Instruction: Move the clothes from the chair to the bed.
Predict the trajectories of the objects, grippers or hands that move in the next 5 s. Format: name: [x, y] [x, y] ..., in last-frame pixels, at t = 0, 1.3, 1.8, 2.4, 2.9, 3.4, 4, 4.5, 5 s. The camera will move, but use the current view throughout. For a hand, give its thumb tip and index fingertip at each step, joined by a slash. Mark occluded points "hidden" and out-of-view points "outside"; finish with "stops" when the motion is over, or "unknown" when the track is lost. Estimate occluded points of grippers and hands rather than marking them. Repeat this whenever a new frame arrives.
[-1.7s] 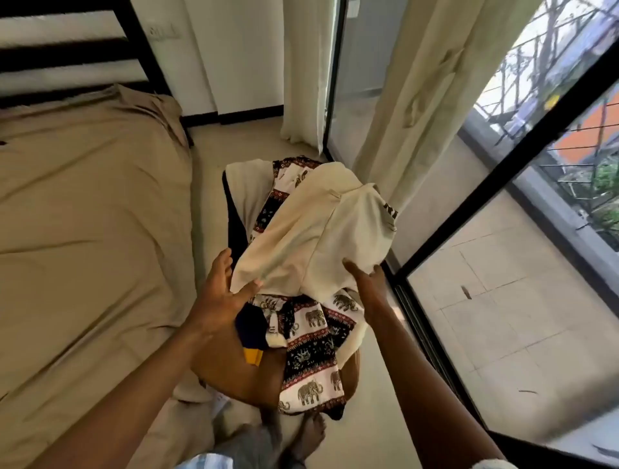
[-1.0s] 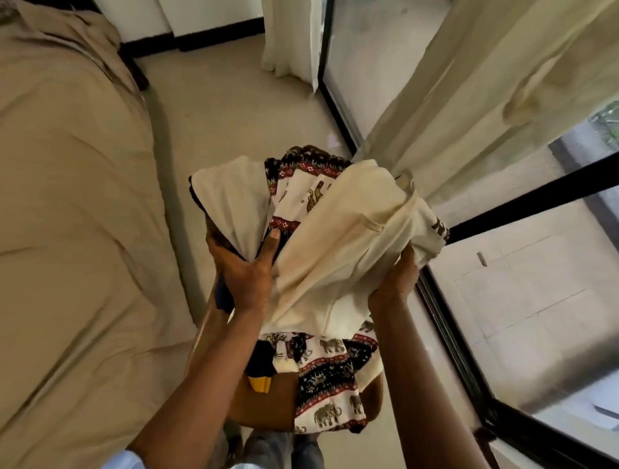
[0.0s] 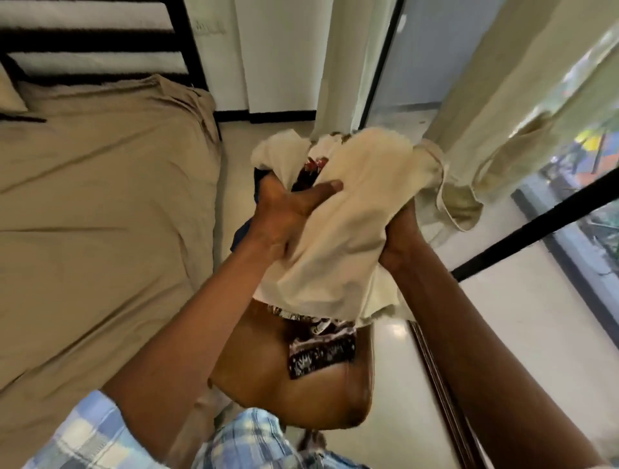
bundle of cream and patterned clothes: [334, 232] outside [64, 355] [77, 358] [108, 314] stops
left hand: [339, 187]/[316, 171] outside [31, 365]/[5, 368] [65, 380]/[25, 378] [35, 393]/[10, 368] [216, 409]/[208, 371] [454, 390]/[433, 363] [405, 329]/[391, 324] [348, 285]/[327, 273]
right hand: [398, 173]/[360, 180] outside [79, 335]/[85, 333] [94, 357]/[99, 340] [81, 376]/[85, 343] [254, 409]/[256, 371] [459, 391]/[451, 371] [405, 325]/[400, 315] [371, 322]/[363, 305]

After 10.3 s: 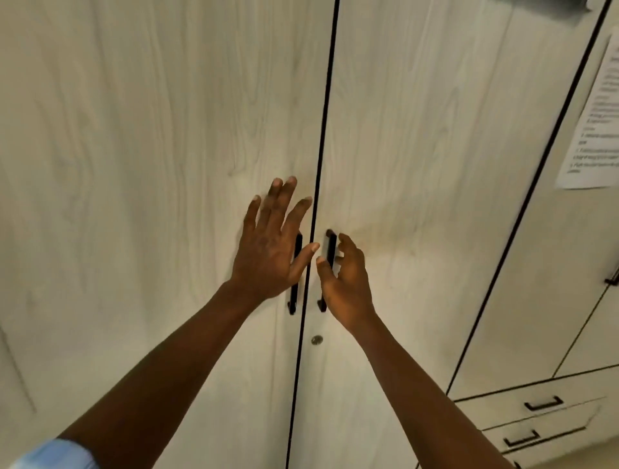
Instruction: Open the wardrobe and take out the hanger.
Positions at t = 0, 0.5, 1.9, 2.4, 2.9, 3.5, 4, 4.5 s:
light wood wardrobe door with lock: [426, 213] [435, 222] hidden hidden [469, 290] stops
light wood wardrobe door: [164, 222] [164, 222] [164, 222] [164, 222] [164, 222] [226, 214] [257, 220] [0, 328]
left hand: [314, 240]/[301, 198] [339, 260]/[323, 217] unknown
right hand: [319, 255]/[336, 233] [340, 263]/[348, 257] unknown

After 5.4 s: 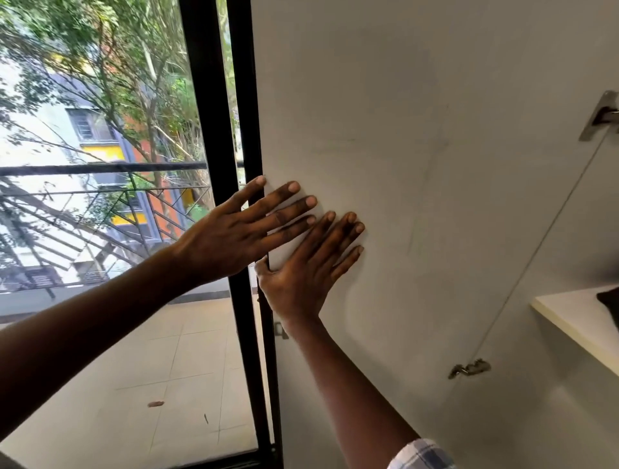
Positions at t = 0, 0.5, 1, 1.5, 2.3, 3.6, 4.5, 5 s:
light wood wardrobe door: [397, 213] [415, 221] [415, 221] hidden hidden hidden hidden hidden
left hand: [264, 224]/[307, 207] [382, 296]/[399, 261] outside outside outside unknown
right hand: [259, 248]/[331, 221] [371, 307]/[416, 257] unknown

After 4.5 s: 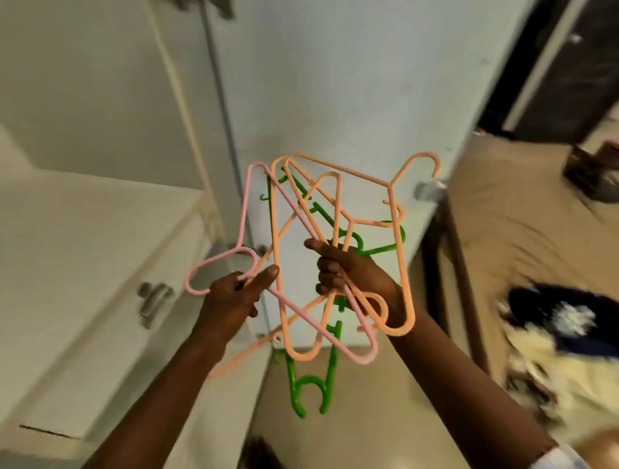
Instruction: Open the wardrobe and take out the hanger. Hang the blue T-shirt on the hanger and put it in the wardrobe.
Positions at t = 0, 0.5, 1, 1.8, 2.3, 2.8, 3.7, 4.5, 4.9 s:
navy blue T-shirt: [585, 334] [585, 334] [585, 334] [585, 334] [585, 334] [585, 334] [599, 324] [616, 203] [565, 215]
bunch of plastic hangers: [314, 266] [518, 409] [574, 396] [545, 302] [499, 279] [481, 274] [461, 270] stops
left hand: [275, 267]/[259, 293] [495, 363]/[472, 378] [565, 329]/[546, 330] [581, 250]/[560, 241] [522, 226]/[514, 218] [487, 232]/[483, 226] [521, 248]/[517, 243] outside outside
right hand: [316, 246]/[306, 245] [551, 391]/[544, 392] [611, 353]/[605, 356] [584, 263]/[589, 261] unknown

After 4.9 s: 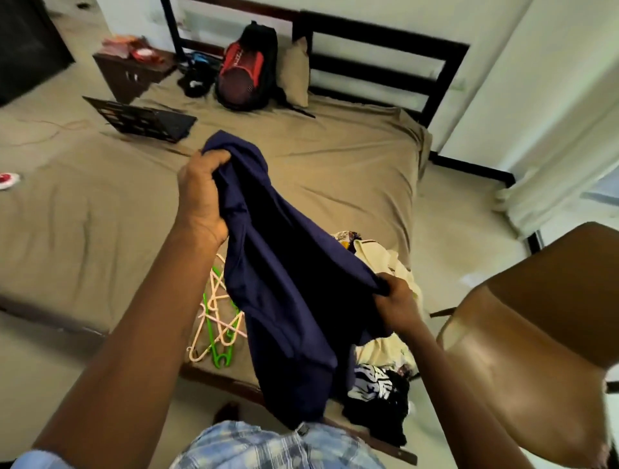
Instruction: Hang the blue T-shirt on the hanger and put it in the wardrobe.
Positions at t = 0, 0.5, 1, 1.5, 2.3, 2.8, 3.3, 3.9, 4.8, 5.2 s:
navy blue T-shirt: [290, 285] [262, 294] [265, 301] [263, 308] [249, 326] [228, 319] [216, 319] [215, 317] [237, 327] [234, 332]
left hand: [233, 147]/[236, 149] [168, 202]/[172, 209] [167, 188]/[165, 182] [177, 238]/[181, 242] [129, 281]/[130, 287] [121, 289]/[122, 285] [149, 284]/[144, 277] [156, 285]/[147, 287] [190, 323]/[188, 310] [178, 297]/[172, 299]
right hand: [376, 301]/[366, 290] [341, 305]/[342, 295] [344, 282]/[361, 291] [382, 310]/[389, 305] [304, 239]/[298, 236] [242, 233]/[236, 232] [223, 223]/[221, 222] [221, 221]/[220, 224] [257, 241]/[261, 230] [241, 238]/[244, 241]

